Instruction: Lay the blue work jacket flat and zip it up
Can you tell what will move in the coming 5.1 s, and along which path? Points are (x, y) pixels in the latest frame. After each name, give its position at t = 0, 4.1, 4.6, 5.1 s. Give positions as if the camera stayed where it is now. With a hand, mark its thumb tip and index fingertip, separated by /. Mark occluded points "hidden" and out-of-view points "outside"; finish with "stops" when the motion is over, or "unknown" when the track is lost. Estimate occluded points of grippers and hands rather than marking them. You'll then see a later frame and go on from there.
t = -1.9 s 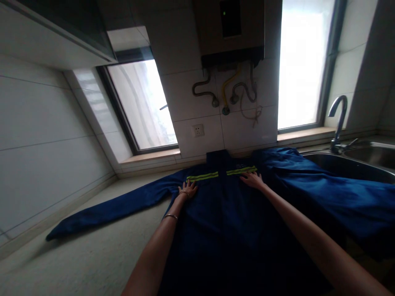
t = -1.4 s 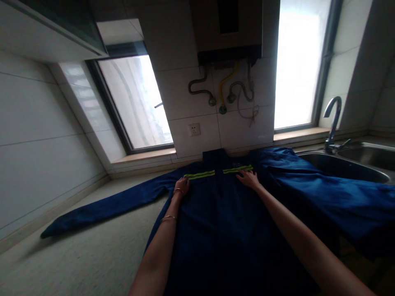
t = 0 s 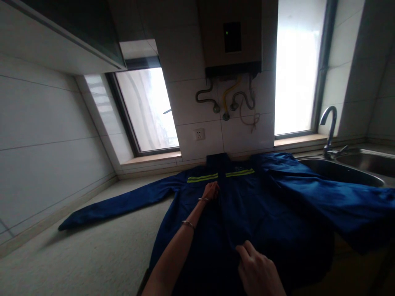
blue work jacket: (230, 212) (238, 214) (240, 215) (240, 218)
left hand: (216, 181)/(219, 190) (246, 209)/(246, 207) outside (254, 288)/(253, 278)

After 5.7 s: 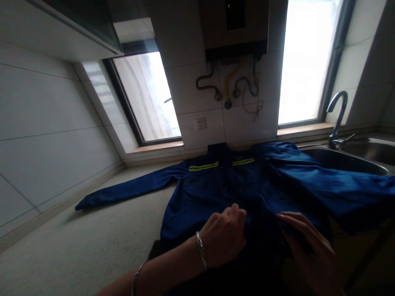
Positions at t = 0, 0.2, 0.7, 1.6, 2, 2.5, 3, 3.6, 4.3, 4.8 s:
left hand: (241, 236)/(243, 223) (244, 228)/(249, 224) (243, 224)/(247, 219) (244, 229)/(247, 220) (244, 230)/(249, 221) (243, 228)/(246, 220) (242, 228)/(244, 221) (242, 228)/(244, 224) (249, 246)/(253, 233) (241, 231)/(239, 232)
right hand: (286, 233)/(280, 220) (280, 228)/(272, 216) (276, 237)/(265, 220) (268, 237)/(260, 224) (268, 237)/(259, 225) (267, 239)/(258, 226) (266, 239)/(257, 226) (265, 238)/(255, 225) (264, 234)/(256, 223) (261, 253)/(257, 264)

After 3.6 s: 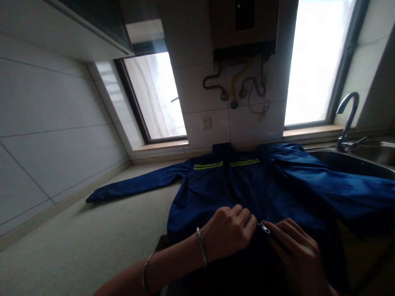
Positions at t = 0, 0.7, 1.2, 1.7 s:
left hand: (249, 225)/(251, 221) (257, 243)/(261, 230) (248, 229)/(246, 229) (256, 245)/(250, 246)
right hand: (272, 237)/(263, 223) (271, 232)/(263, 221) (269, 250)/(265, 261) (261, 245)/(258, 263)

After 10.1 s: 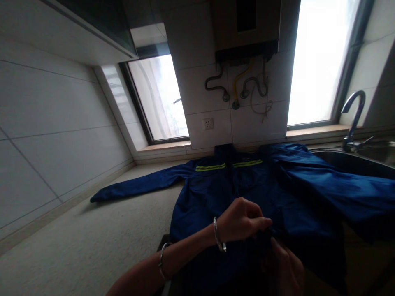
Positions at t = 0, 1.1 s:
right hand: (271, 239)/(267, 258) (273, 248)/(274, 255)

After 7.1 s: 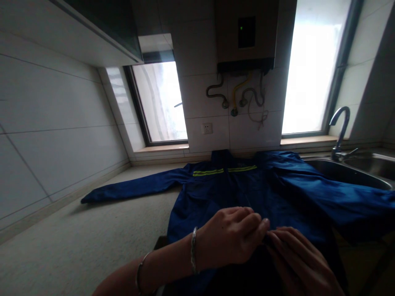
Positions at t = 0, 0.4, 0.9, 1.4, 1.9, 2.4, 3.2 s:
left hand: (262, 239)/(264, 230) (255, 249)/(255, 242) (257, 242)/(254, 239) (251, 265)/(250, 252) (202, 185)/(196, 180) (200, 180)/(198, 176) (192, 235)/(195, 209)
right hand: (281, 258)/(265, 242) (268, 253)/(261, 251) (268, 247)/(255, 238) (271, 256)/(264, 243) (247, 175)/(247, 169) (241, 174)/(242, 170) (241, 175)/(243, 170)

